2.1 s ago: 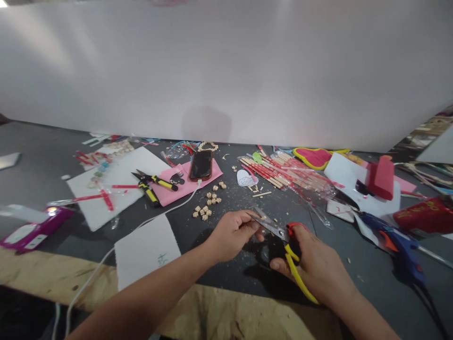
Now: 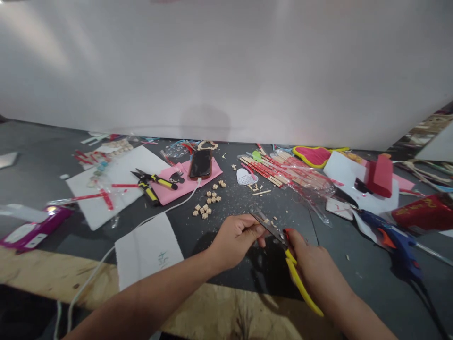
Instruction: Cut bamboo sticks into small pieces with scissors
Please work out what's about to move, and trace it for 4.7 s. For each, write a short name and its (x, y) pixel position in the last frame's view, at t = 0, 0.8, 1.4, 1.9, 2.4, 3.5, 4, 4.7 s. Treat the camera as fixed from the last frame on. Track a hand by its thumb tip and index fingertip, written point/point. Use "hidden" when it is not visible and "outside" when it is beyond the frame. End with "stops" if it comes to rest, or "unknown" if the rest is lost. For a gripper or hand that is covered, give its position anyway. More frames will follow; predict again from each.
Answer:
scissors with yellow and red handles: (287, 248) (286, 238) (285, 245) (292, 251) (294, 255) (286, 235) stops
short bamboo stick: hidden (261, 220) (260, 224) (264, 225) (268, 225) (251, 214) (247, 210) (250, 213)
left hand: (265, 225)/(266, 246) (265, 223)/(265, 233) (267, 225)/(265, 239) (267, 227)/(266, 251) (268, 227)/(267, 243) (255, 216)/(254, 220) (260, 219)/(252, 216) (264, 223)/(256, 222)
right hand: (293, 255)/(284, 243) (277, 253)/(287, 231) (291, 248)/(287, 243) (297, 256)/(285, 244) (289, 254)/(286, 252) (289, 240)/(297, 228) (282, 244)/(291, 230) (281, 241)/(288, 230)

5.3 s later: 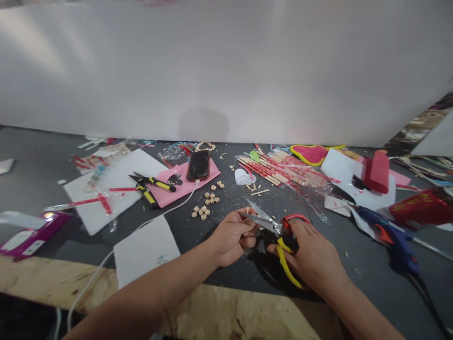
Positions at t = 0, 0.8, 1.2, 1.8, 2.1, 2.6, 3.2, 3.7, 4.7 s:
scissors with yellow and red handles: (281, 234) (295, 225) (303, 222) (274, 237) (268, 232) (315, 210) (318, 209) (319, 210) (313, 213)
short bamboo stick: (248, 212) (247, 215) (247, 215) (251, 230) (246, 225) (252, 212) (257, 220) hidden hidden
left hand: (264, 222)/(255, 221) (263, 218)/(259, 222) (263, 222)/(261, 220) (273, 232)/(274, 231) (266, 223)/(267, 225) (251, 215)/(256, 210) (253, 219)/(254, 220) (253, 225)/(256, 225) (255, 227)/(260, 226)
right hand: (278, 242)/(285, 230) (286, 233)/(297, 231) (291, 227)/(301, 226) (278, 252)/(280, 239) (279, 249)/(278, 224) (307, 220)/(314, 197) (310, 218)/(316, 197) (311, 220)/(315, 198) (306, 222)/(311, 200)

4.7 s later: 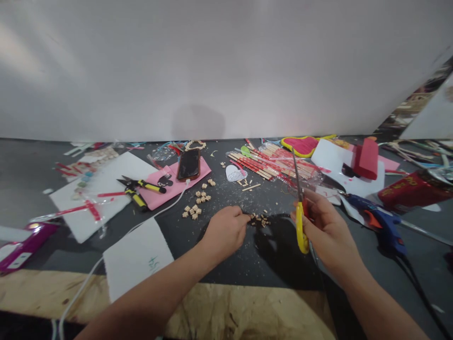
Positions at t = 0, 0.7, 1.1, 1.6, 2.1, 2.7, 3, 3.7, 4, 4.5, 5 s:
scissors with yellow and red handles: (301, 203) (299, 204) (297, 205) (295, 210) (272, 223) (270, 226) (271, 227) (276, 228) (276, 230) (274, 230) (275, 234)
short bamboo stick: hidden hidden hidden (244, 206) (230, 192) (236, 197) (236, 197) (238, 203) (244, 211) stops
left hand: (245, 222)/(252, 221) (245, 223)/(252, 222) (246, 227)/(251, 224) (240, 210)/(246, 206) (227, 196)/(230, 190) (233, 202)/(234, 197) (233, 202)/(233, 198) (238, 207)/(239, 207) (245, 216)/(247, 212) (248, 218)/(247, 215) (247, 220)/(248, 217)
right hand: (294, 213)/(299, 190) (293, 213)/(297, 191) (293, 215)/(296, 193) (288, 221)/(292, 195) (272, 235)/(267, 212) (272, 238)/(264, 213) (271, 236)/(273, 214) (268, 241)/(278, 226) (266, 249)/(277, 224) (265, 250)/(276, 224) (268, 242)/(275, 232)

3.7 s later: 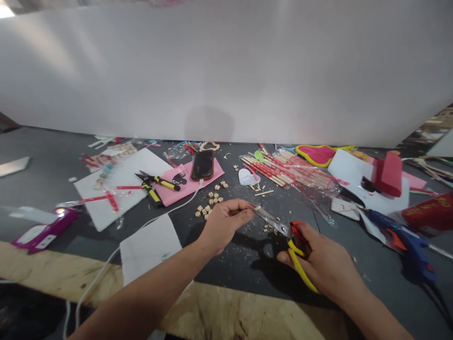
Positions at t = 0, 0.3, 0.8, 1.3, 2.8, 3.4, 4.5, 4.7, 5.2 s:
short bamboo stick: (256, 209) (260, 218) (259, 219) (260, 221) (260, 224) (260, 224) (262, 222) (261, 221) (261, 229)
left hand: (256, 213)/(256, 213) (262, 223)/(263, 219) (264, 225)/(263, 222) (263, 227)/(264, 224) (264, 229)/(264, 231) (267, 229)/(263, 228) (270, 229)/(265, 228) (268, 227)/(264, 225) (269, 236)/(262, 236)
right hand: (282, 251)/(293, 236) (280, 260)/(292, 234) (279, 260)/(290, 235) (282, 251)/(289, 242) (277, 260)/(287, 240) (296, 251)/(289, 242) (297, 252)/(289, 239) (291, 248)/(290, 241) (274, 262)/(287, 240)

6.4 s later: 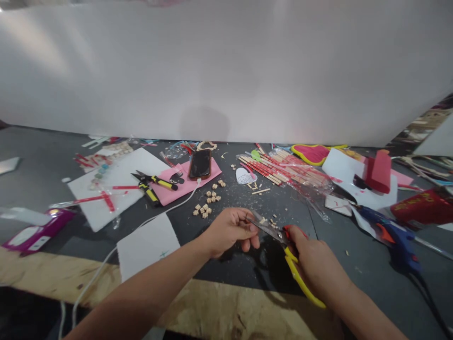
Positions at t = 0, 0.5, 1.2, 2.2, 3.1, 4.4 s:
scissors with yellow and red handles: (286, 246) (286, 249) (285, 247) (287, 238) (287, 235) (320, 218)
left hand: (262, 230)/(258, 231) (260, 233)/(258, 237) (263, 233)/(257, 233) (260, 225)/(258, 224) (259, 216)/(259, 224) (266, 229)/(263, 231)
right hand: (292, 252)/(284, 236) (292, 254)/(283, 237) (291, 256)/(282, 238) (282, 239)/(289, 238) (281, 242)/(292, 237) (307, 228)/(327, 216)

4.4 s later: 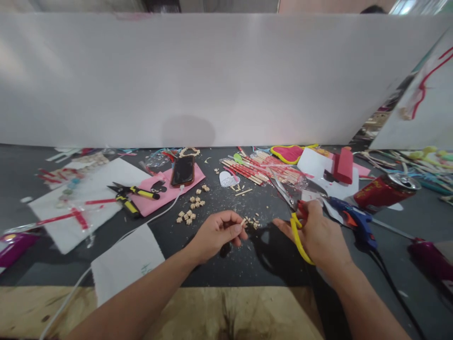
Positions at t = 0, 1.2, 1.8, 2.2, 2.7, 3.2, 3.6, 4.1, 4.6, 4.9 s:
scissors with yellow and red handles: (294, 211) (261, 228) (261, 230) (262, 231) (263, 235) (263, 238) stops
short bamboo stick: (243, 222) (238, 211) (243, 216) (243, 217) stops
left hand: (245, 226)/(244, 228) (240, 214)/(239, 214) (244, 219)/(243, 217) (244, 220)/(244, 221) (246, 225)/(243, 225) (244, 230)/(240, 233) (246, 225)/(243, 223) (243, 228)/(239, 231) (243, 227)/(243, 227) (243, 226)/(241, 230)
right hand: (284, 221)/(300, 208) (254, 244)/(259, 217) (254, 241)/(258, 218) (254, 242)/(257, 218) (255, 240)/(258, 221) (257, 242)/(257, 225) (259, 237)/(261, 222) (259, 241)/(257, 225) stops

